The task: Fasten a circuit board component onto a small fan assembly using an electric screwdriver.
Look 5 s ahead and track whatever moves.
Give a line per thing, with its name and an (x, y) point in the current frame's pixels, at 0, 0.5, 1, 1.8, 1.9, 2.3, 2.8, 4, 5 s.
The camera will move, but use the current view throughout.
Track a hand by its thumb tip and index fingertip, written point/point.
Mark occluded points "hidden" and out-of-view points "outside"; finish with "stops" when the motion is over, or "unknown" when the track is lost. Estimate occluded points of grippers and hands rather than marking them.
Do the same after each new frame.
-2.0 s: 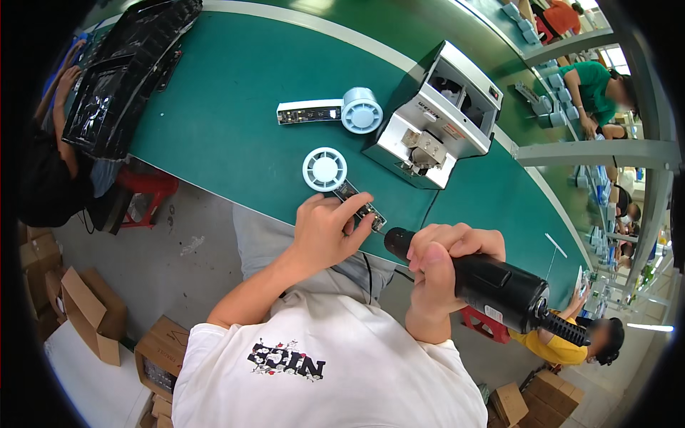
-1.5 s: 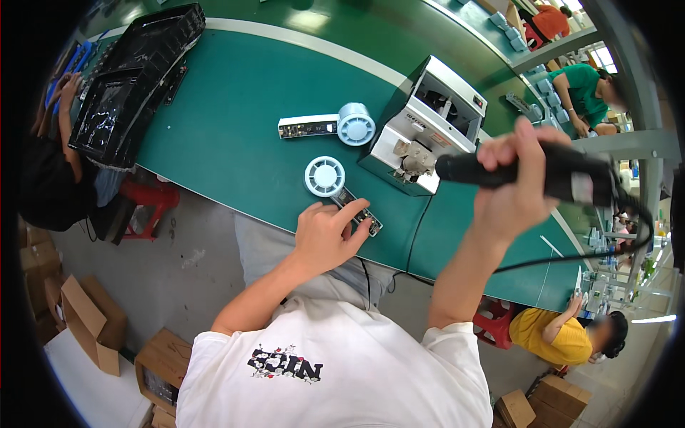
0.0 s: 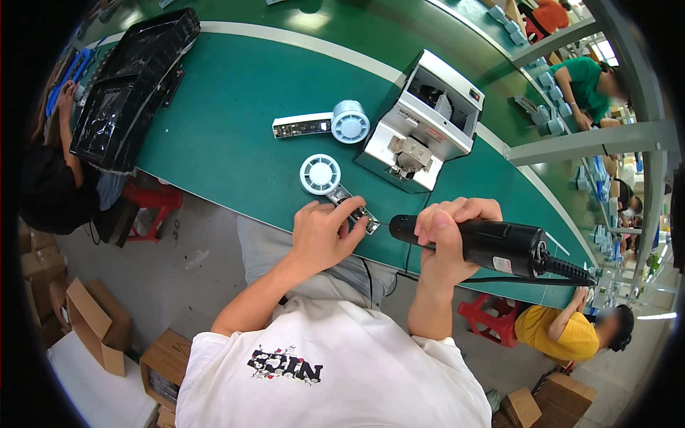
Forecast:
black electric screwdriver: (476, 240) (525, 155) (498, 203) (449, 219) (448, 213) (445, 212) (579, 202) (581, 179) (503, 125)
light blue handheld fan assembly: (334, 189) (335, 191) (353, 205) (352, 207) (352, 207) (351, 206) (304, 128) (446, 25) (446, 25)
light blue handheld fan assembly: hidden outside outside outside outside outside outside outside (333, 206)
left hand: (361, 220)/(361, 208) (323, 200)/(295, 150) (344, 216)/(330, 175) (341, 216)/(330, 179) (341, 217)/(330, 180) (342, 214)/(329, 178) (281, 148)/(248, 91) (324, 7)/outside (331, 235)/(324, 215)
right hand: (438, 212)/(463, 214) (511, 106)/(525, 119) (471, 161)/(495, 166) (400, 183)/(429, 184) (397, 179)/(429, 181) (380, 190)/(416, 181) (615, 197)/(613, 186) (581, 159)/(577, 158) (461, 90)/(476, 107)

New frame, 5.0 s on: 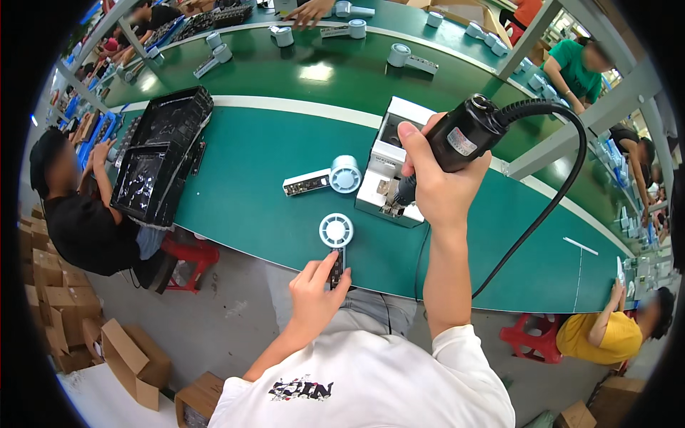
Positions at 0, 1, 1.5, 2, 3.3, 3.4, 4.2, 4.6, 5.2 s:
black electric screwdriver: (449, 148) (408, 227) (404, 227) (401, 231) (466, 165) (461, 161) (454, 261) (447, 259) (451, 256)
light blue handheld fan assembly: (336, 246) (350, 246) (350, 247) (350, 245) (354, 231) stops
left hand: (343, 272)/(334, 255) (370, 290)/(358, 266) (371, 288)/(359, 267) (371, 289)/(358, 266) (382, 276)/(372, 260) (385, 271)/(375, 257) (386, 266)/(375, 249) unknown
right hand: (403, 130)/(421, 140) (373, 203)/(393, 197) (366, 206)/(386, 200) (356, 219)/(379, 209) (447, 123)/(465, 127) (435, 122)/(454, 127) (436, 237)/(457, 234) (424, 237)/(447, 232) (431, 232)/(452, 229)

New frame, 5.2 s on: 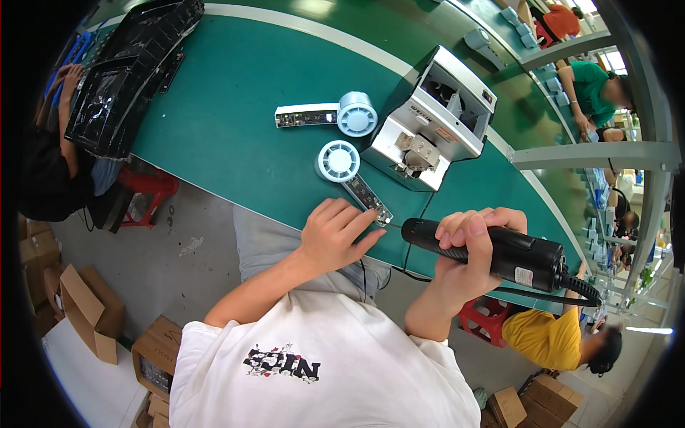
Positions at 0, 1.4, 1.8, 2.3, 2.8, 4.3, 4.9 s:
black electric screwdriver: (487, 249) (482, 272) (482, 271) (474, 272) (488, 255) (517, 151) (497, 234)
left hand: (378, 231)/(373, 214) (377, 233)/(371, 229) (377, 232)/(370, 229) (376, 233)/(368, 227) (376, 227)/(368, 208) stops
right hand: (472, 218)/(493, 219) (480, 251)/(497, 246) (480, 248)/(496, 243) (474, 248)/(485, 239) (484, 224)/(500, 226) (499, 104)/(515, 115) (493, 199)/(508, 202)

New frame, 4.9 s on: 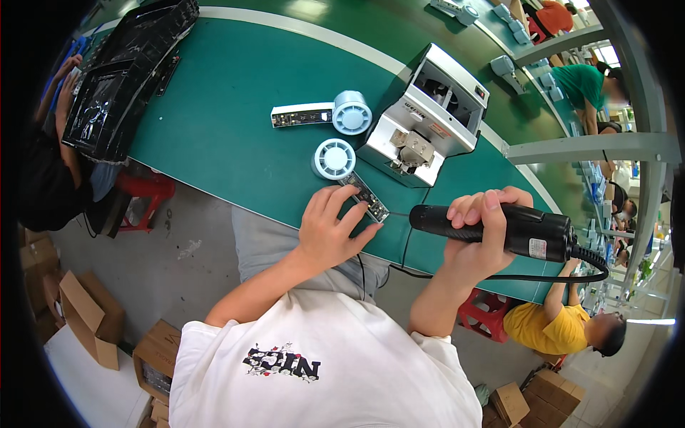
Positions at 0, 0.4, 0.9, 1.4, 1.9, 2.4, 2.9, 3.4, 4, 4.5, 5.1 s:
black electric screwdriver: (492, 227) (488, 220) (481, 217) (512, 151) (462, 182) (442, 174) (433, 181) (559, 178) (580, 169) (576, 168) (581, 172)
light blue handheld fan assembly: (348, 177) (347, 176) (348, 176) (348, 175) (347, 177) (349, 177) (349, 178) (346, 178) outside (446, 3) (467, 21)
left hand: (371, 225)/(364, 206) (371, 224)/(364, 207) (371, 224)/(363, 207) (373, 224)/(365, 204) (376, 224)/(366, 204) (375, 224)/(366, 205) (376, 225)/(367, 205) (380, 219)/(367, 192) (343, 1)/outside (391, 5)/(398, 8) outside
right hand: (487, 192)/(502, 195) (473, 187)/(491, 192) (465, 189)/(486, 185) (487, 107)/(511, 115) (432, 140)/(463, 141) (400, 132)/(431, 131) (382, 151)/(413, 140) (604, 161)/(588, 142) (598, 160)/(586, 149) (589, 156)/(575, 149) (587, 155)/(579, 151)

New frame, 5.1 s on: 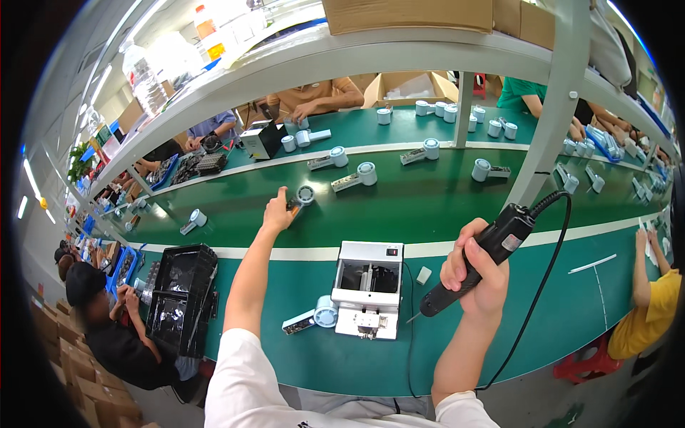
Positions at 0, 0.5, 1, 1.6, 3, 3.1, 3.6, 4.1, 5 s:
black electric screwdriver: (478, 260) (490, 272) (488, 271) (469, 281) (450, 287) (447, 288) (441, 292) (381, 309) (351, 363)
light blue handheld fan assembly: (300, 199) (313, 202) (312, 210) (332, 364) (344, 369) (344, 369) (346, 369) (352, 368) (353, 367)
left hand: (293, 211)/(288, 188) (312, 209)/(305, 210) (310, 215)/(309, 218) (326, 378)/(329, 367) (341, 381)/(338, 375) (341, 381)/(337, 375) (348, 377)/(331, 367) (361, 383)/(350, 374) unknown
right hand: (472, 241)/(468, 242) (488, 249)/(483, 249) (482, 247)/(478, 248) (489, 238)/(473, 241) (468, 247)/(445, 248) (467, 248)/(443, 249) (458, 252)/(436, 253) (357, 286)/(369, 278) (332, 348)/(343, 342)

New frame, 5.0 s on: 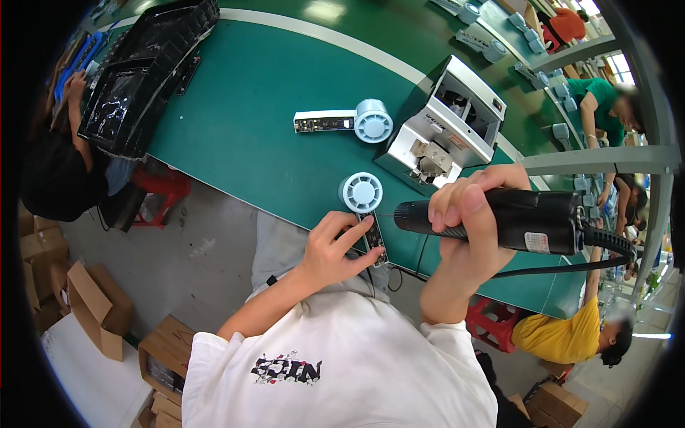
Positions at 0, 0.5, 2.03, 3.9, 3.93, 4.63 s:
black electric screwdriver: (492, 219) (477, 216) (513, 236) (461, 287) (460, 287) (519, 179)
light blue handheld fan assembly: (365, 211) (367, 211) (364, 189) stops
right hand: (470, 184)/(480, 180) (451, 182)/(466, 179) (507, 204)/(525, 202) (422, 267)/(454, 264) (416, 273)/(450, 264) (504, 140)/(522, 146)

